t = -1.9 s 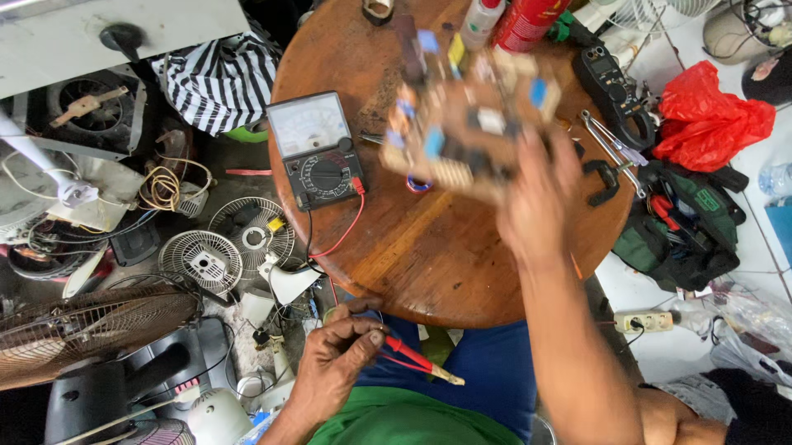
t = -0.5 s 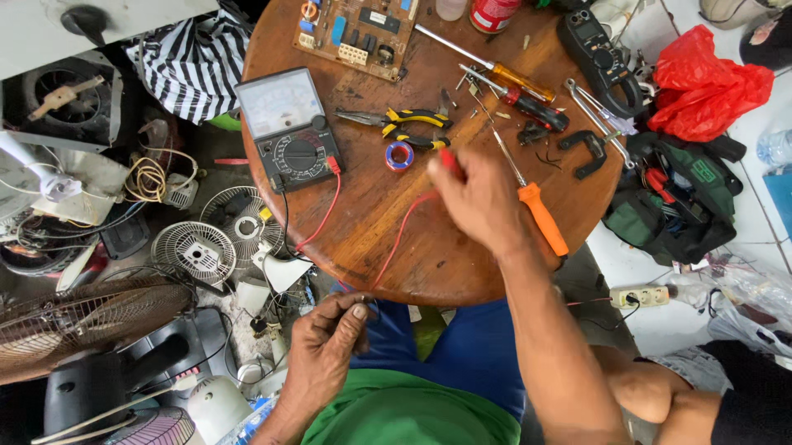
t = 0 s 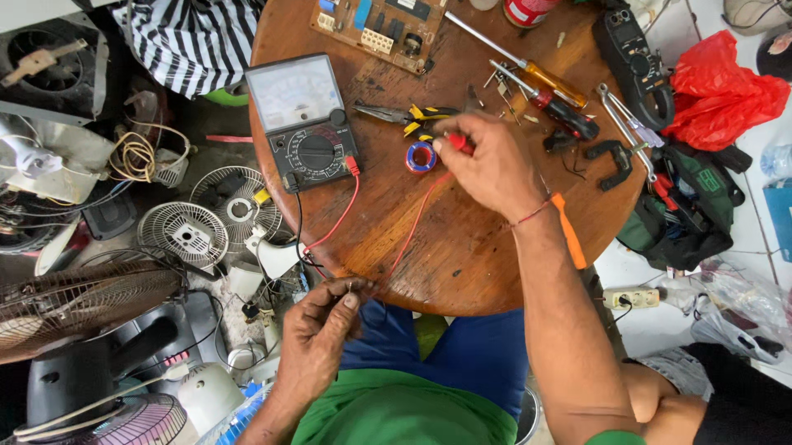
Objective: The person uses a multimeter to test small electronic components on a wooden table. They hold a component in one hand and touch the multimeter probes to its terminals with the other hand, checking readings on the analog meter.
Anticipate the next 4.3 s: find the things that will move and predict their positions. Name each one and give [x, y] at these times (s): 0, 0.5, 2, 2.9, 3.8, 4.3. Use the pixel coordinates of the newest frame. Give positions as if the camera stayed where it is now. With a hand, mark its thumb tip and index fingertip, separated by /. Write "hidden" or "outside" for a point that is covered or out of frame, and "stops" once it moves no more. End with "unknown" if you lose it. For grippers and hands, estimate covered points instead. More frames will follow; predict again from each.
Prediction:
red multimeter probe: [458, 142] [455, 48] [431, 60] [465, 118] [464, 329] [447, 334]
black multimeter probe: [351, 294] [349, 295] [359, 301] [336, 297] [419, 316] [411, 331]
blue disc capacitor: hidden hidden [419, 72] [443, 124] [447, 219] [447, 219]
left hand: [353, 297]/[366, 285] [356, 297]/[367, 286] [367, 306]/[380, 292] [335, 302]/[332, 288] [426, 318]/[430, 305] [435, 329]/[442, 324]
right hand: [438, 143]/[436, 133] [441, 52]/[455, 67] [418, 81]/[427, 64] [441, 138]/[450, 132] [451, 335]/[446, 312] [445, 340]/[443, 326]

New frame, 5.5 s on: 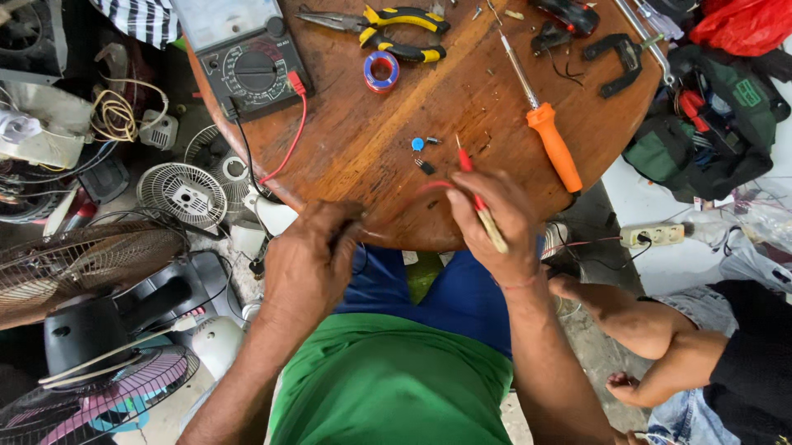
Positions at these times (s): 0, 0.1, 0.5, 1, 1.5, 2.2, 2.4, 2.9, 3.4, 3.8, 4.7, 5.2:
red multimeter probe: [476, 195] [459, 180] [478, 188] [451, 202] [457, 201] [451, 196] [450, 196] [449, 200] [447, 197] [448, 200] stops
black multimeter probe: [343, 231] [341, 222] [366, 189] [392, 169] stops
left hand: [362, 226]/[363, 211] [352, 221]/[353, 208] [371, 196]/[377, 176] [393, 180]/[391, 167] [397, 177]/[393, 170] [399, 177]/[395, 170] [400, 176]/[394, 173] [390, 165]/[381, 185] [401, 180]/[393, 192] [391, 174]/[380, 188] [389, 179]/[382, 185] [384, 170]/[377, 188]
right hand: [453, 190]/[452, 173] [434, 173]/[436, 154] [459, 173]/[457, 162] [436, 203]/[440, 185] [441, 200]/[444, 182] [435, 193]/[435, 181] [435, 194]/[436, 180] [435, 194]/[434, 181] stops

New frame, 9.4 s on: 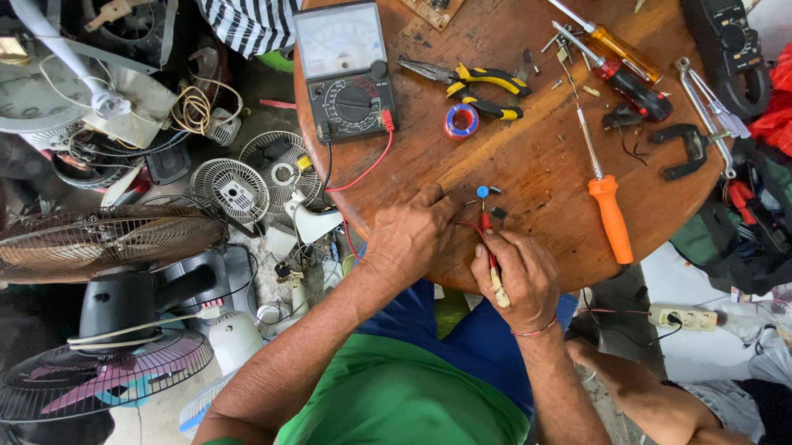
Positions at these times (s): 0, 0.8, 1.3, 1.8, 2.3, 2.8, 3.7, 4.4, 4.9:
red multimeter probe: [491, 256] [493, 255] [494, 257] [494, 260] [499, 259] [497, 258] [497, 263] [509, 231] [504, 231]
black multimeter probe: [458, 210] [454, 211] [454, 213] [450, 218] [455, 210] [455, 211] hidden [410, 237] [405, 204]
small black transistor: [499, 213] [499, 213] [499, 213] [499, 213] [499, 213] [499, 213] [499, 213] [479, 223] [463, 232]
left hand: [453, 225]/[448, 218] [457, 222]/[449, 212] [458, 224]/[458, 209] [460, 206]/[447, 233] [455, 226]/[445, 220] [456, 223]/[449, 219] [431, 214]/[418, 208] [423, 240]/[422, 222] [430, 219]/[428, 196]
right hand: [480, 245]/[484, 235] [481, 244]/[485, 232] [485, 246]/[486, 233] [484, 248]/[486, 238] [488, 249]/[491, 236] [484, 246]/[487, 236] [483, 252]/[488, 240] [493, 228]/[494, 215] [468, 239]/[481, 218]

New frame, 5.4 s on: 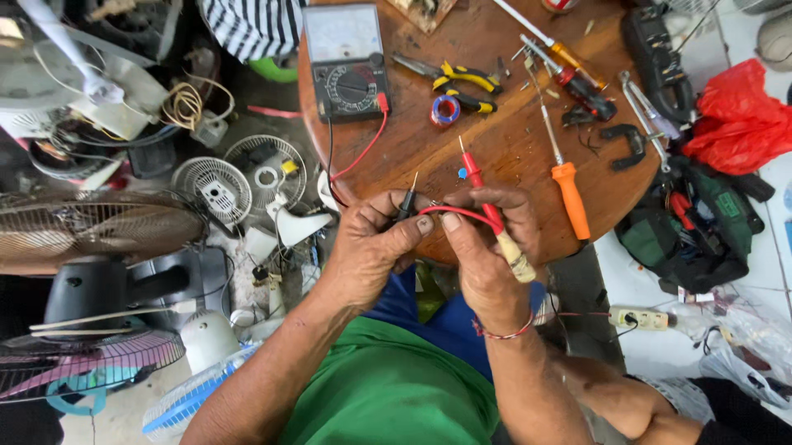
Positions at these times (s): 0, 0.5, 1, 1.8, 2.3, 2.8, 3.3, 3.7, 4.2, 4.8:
red multimeter probe: [490, 210] [500, 257] [493, 300] [500, 288] [500, 288] [495, 256] [492, 255] [480, 238] [453, 191] [463, 188]
black multimeter probe: [406, 205] [401, 241] [409, 246] [397, 248] [401, 268] [395, 241] [395, 242] [389, 234] [378, 227] [383, 235]
small black transistor: [437, 206] [441, 241] [441, 259] [453, 260] [447, 269] [443, 240] [444, 239] [435, 229] [434, 207] [434, 185]
left hand: [433, 221]/[432, 208] [431, 261]/[432, 242] [437, 265]/[439, 249] [443, 260]/[446, 248] [445, 269]/[445, 272] [430, 237]/[435, 234] [442, 238]/[440, 236] [428, 225]/[428, 224] [399, 230]/[397, 224] [402, 235]/[398, 234]
right hand: [444, 214]/[470, 198] [446, 251]/[481, 245] [450, 268]/[477, 295] [458, 270]/[484, 283] [455, 276]/[484, 285] [454, 247]/[483, 241] [453, 242]/[479, 238] [442, 231]/[464, 224] [447, 194]/[433, 176] [453, 185]/[445, 180]

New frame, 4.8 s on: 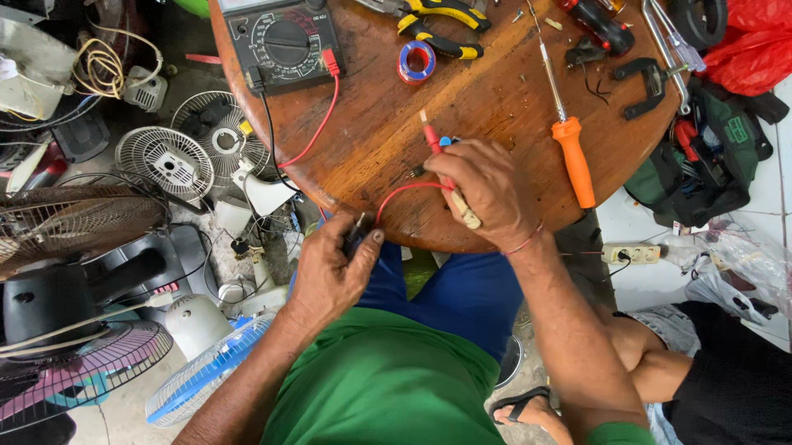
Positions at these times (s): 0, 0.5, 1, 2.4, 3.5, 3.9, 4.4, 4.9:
red multimeter probe: [445, 173] [431, 168] [515, 271] [458, 215] [451, 212] stops
black multimeter probe: [355, 235] [325, 230] [327, 253] [375, 206] [382, 208] stops
left hand: [378, 234]/[373, 231] [323, 244]/[335, 194] [326, 241]/[351, 223] [410, 193]/[399, 178] [407, 198]/[405, 180] stops
right hand: [433, 169]/[423, 165] [417, 165]/[404, 153] [488, 271]/[503, 265] [440, 202]/[442, 195] [433, 199]/[434, 196] stops

